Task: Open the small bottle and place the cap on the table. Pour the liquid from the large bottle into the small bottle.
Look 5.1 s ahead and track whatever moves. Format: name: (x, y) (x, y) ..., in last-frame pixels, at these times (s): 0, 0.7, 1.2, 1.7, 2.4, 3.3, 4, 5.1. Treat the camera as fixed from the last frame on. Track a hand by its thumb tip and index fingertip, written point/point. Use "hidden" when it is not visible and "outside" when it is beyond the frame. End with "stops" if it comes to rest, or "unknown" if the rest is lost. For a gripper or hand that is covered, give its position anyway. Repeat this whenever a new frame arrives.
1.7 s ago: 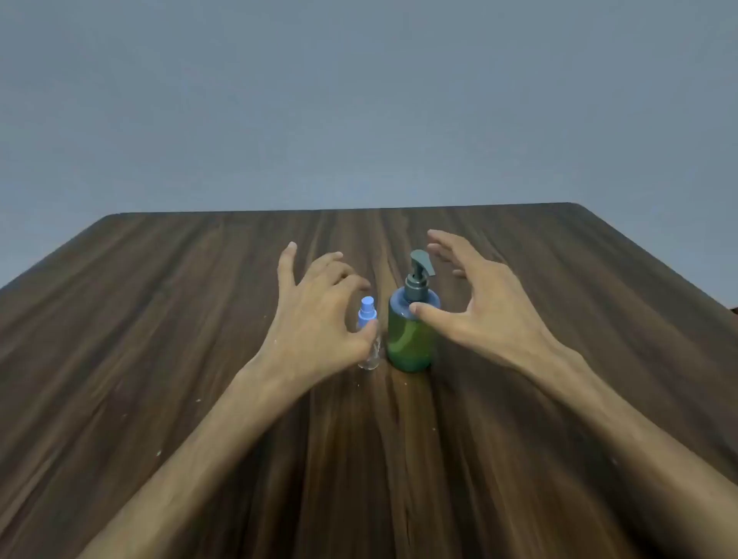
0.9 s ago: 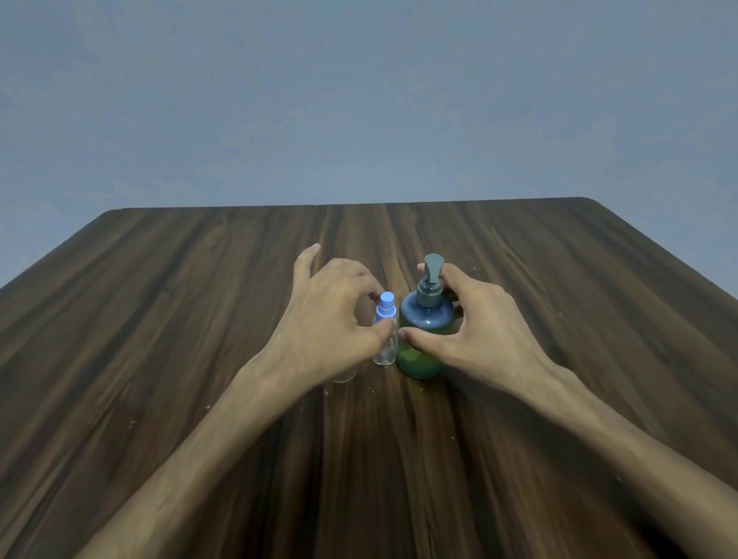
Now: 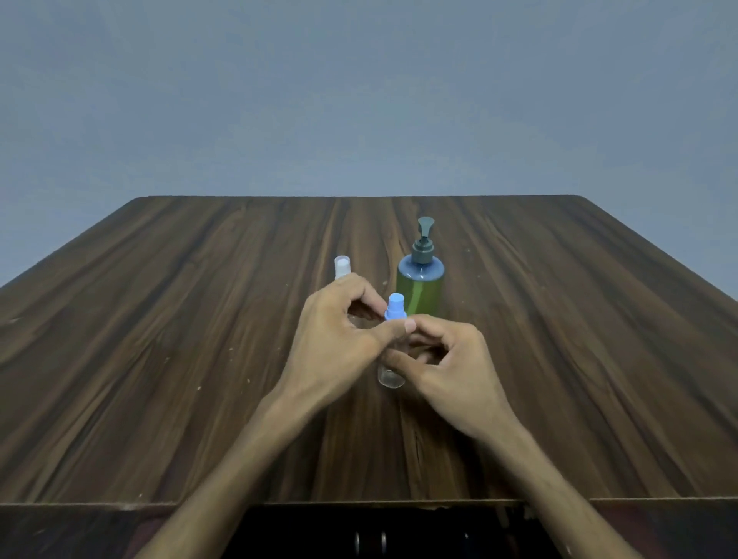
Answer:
small clear plastic bottle: (393, 357) (398, 347) (410, 352) (378, 348) (378, 348) (370, 343) (382, 319) (378, 309)
blue spray cap with tube: (395, 308) (383, 300) (294, 305) (283, 355) (288, 377) (314, 332) (302, 336) (302, 336)
large green pump bottle: (420, 284) (420, 284) (420, 284) (420, 284) (420, 284) (420, 284) (420, 284) (421, 347)
left hand: (412, 322)/(383, 319) (407, 308)/(382, 313) (308, 309)/(301, 301) (287, 361)/(286, 353) (306, 381)/(305, 356) (336, 335)/(311, 314) (391, 321)/(387, 316) (403, 303)/(393, 275)
right hand: (380, 347)/(382, 335) (379, 348)/(397, 333) (392, 350)/(407, 335) (359, 344)/(378, 329) (367, 355)/(378, 334) (357, 347)/(372, 324) (471, 212)/(449, 219) (414, 251)/(400, 297)

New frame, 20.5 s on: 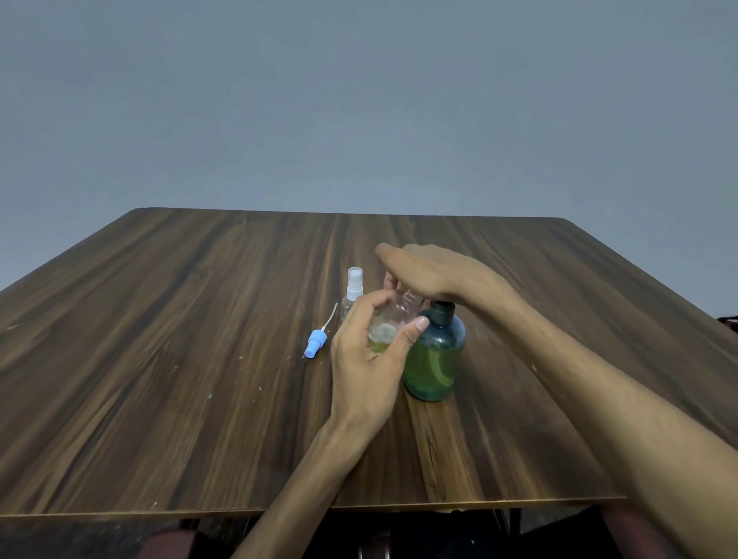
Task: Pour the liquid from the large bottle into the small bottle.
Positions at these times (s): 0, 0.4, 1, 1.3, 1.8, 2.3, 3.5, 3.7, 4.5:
right hand: (383, 250)/(388, 298) (382, 230)/(383, 288) (391, 242)/(384, 286) (388, 239)/(384, 287) (389, 244)/(386, 292) (390, 249)/(387, 294) (389, 245)/(385, 288) stops

